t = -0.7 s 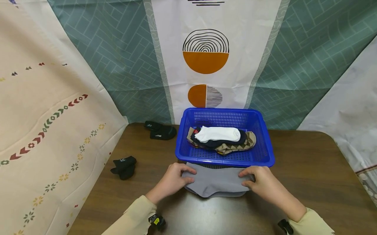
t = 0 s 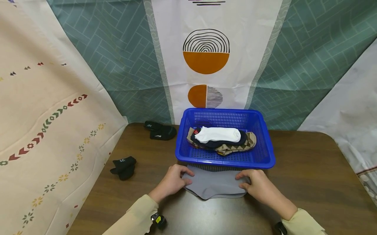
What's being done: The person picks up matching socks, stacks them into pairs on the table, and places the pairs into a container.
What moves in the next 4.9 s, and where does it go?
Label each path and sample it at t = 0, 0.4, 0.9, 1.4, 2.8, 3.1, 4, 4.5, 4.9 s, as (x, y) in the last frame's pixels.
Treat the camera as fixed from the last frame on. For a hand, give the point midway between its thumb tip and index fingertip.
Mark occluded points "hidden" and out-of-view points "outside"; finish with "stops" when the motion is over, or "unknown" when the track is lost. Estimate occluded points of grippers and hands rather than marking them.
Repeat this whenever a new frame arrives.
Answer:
gray sock: (214, 182) (214, 182) (214, 183) (214, 183) (214, 183) (214, 183) (215, 186) (216, 189) (218, 183)
gray sock: (219, 196) (219, 196) (219, 196) (219, 196) (219, 196) (217, 196) (213, 202) (222, 184) (223, 181)
left hand: (191, 179) (190, 179) (188, 179) (189, 173) (185, 171) (187, 178) (188, 179) (188, 183) (189, 176)
right hand: (236, 183) (235, 184) (235, 185) (236, 182) (241, 178) (239, 183) (240, 187) (242, 187) (247, 180)

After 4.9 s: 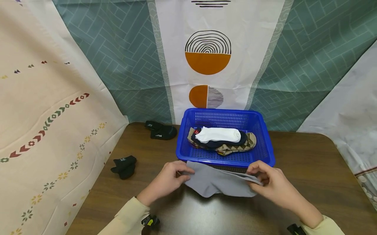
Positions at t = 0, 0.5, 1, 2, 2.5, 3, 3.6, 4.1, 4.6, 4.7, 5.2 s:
gray sock: (219, 182) (218, 169) (217, 160) (220, 125) (219, 132) stops
gray sock: (230, 173) (227, 161) (227, 148) hidden hidden hidden hidden hidden hidden hidden hidden
left hand: (190, 176) (187, 162) (187, 154) (197, 121) (200, 126) (198, 126) (200, 135) (202, 126) (205, 158) (206, 165) (200, 172)
right hand: (247, 180) (252, 172) (250, 159) (244, 122) (241, 131) (239, 131) (236, 136) (234, 130) (238, 158) (237, 167) (235, 181)

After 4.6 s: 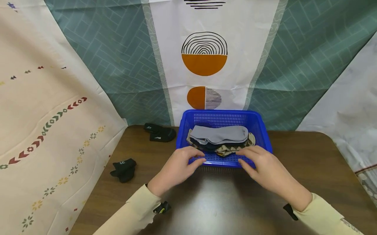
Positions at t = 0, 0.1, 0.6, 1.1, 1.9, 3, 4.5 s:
black COTTON sock: (124, 170) (124, 170) (124, 170) (124, 170) (150, 168) (215, 169) (218, 173)
left hand: (204, 159) (205, 167) (199, 173) (141, 152) (148, 169) (223, 163) (188, 168)
right hand: (237, 158) (236, 167) (234, 182) (235, 185) (232, 186) (219, 176) (245, 161)

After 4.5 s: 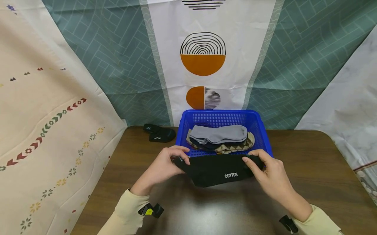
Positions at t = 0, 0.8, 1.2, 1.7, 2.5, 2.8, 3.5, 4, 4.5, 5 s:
black COTTON sock: (217, 170) (219, 171) (214, 174) (212, 186) (211, 182) (212, 182) (213, 182) (213, 182) (208, 185) (208, 185)
left hand: (187, 167) (187, 163) (185, 165) (187, 181) (186, 178) (188, 177) (191, 181) (187, 179) (163, 146) (163, 132)
right hand: (245, 159) (248, 163) (243, 171) (237, 185) (238, 183) (239, 181) (240, 184) (240, 183) (244, 180) (243, 180)

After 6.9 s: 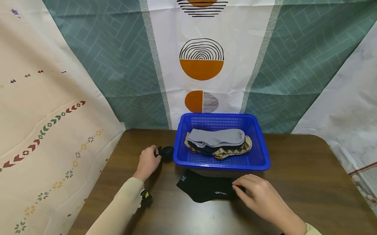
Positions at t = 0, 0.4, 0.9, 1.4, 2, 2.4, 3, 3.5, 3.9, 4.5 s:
black COTTON sock: (166, 153) (164, 137) (203, 159) (217, 172) (215, 174) (219, 180) (219, 174) (216, 170) (211, 162) (211, 157)
left hand: (156, 154) (159, 143) (200, 162) (214, 174) (203, 168) (226, 176) (214, 182) (196, 180) (188, 159) (184, 155)
right hand: (231, 188) (226, 185) (223, 176) (227, 173) (233, 168) (227, 171) (237, 167) (250, 158) (253, 156) (252, 164)

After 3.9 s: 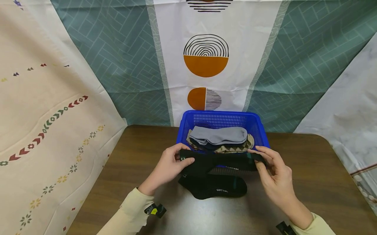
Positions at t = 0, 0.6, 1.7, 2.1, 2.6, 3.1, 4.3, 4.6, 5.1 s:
black COTTON sock: (219, 161) (217, 157) (215, 185) (213, 183) (212, 183) (212, 183) (214, 188) stops
left hand: (190, 156) (187, 152) (190, 180) (188, 178) (187, 177) (185, 170) (196, 192) (195, 184) (193, 182)
right hand: (256, 155) (255, 163) (240, 187) (236, 187) (235, 186) (235, 184) (230, 191) stops

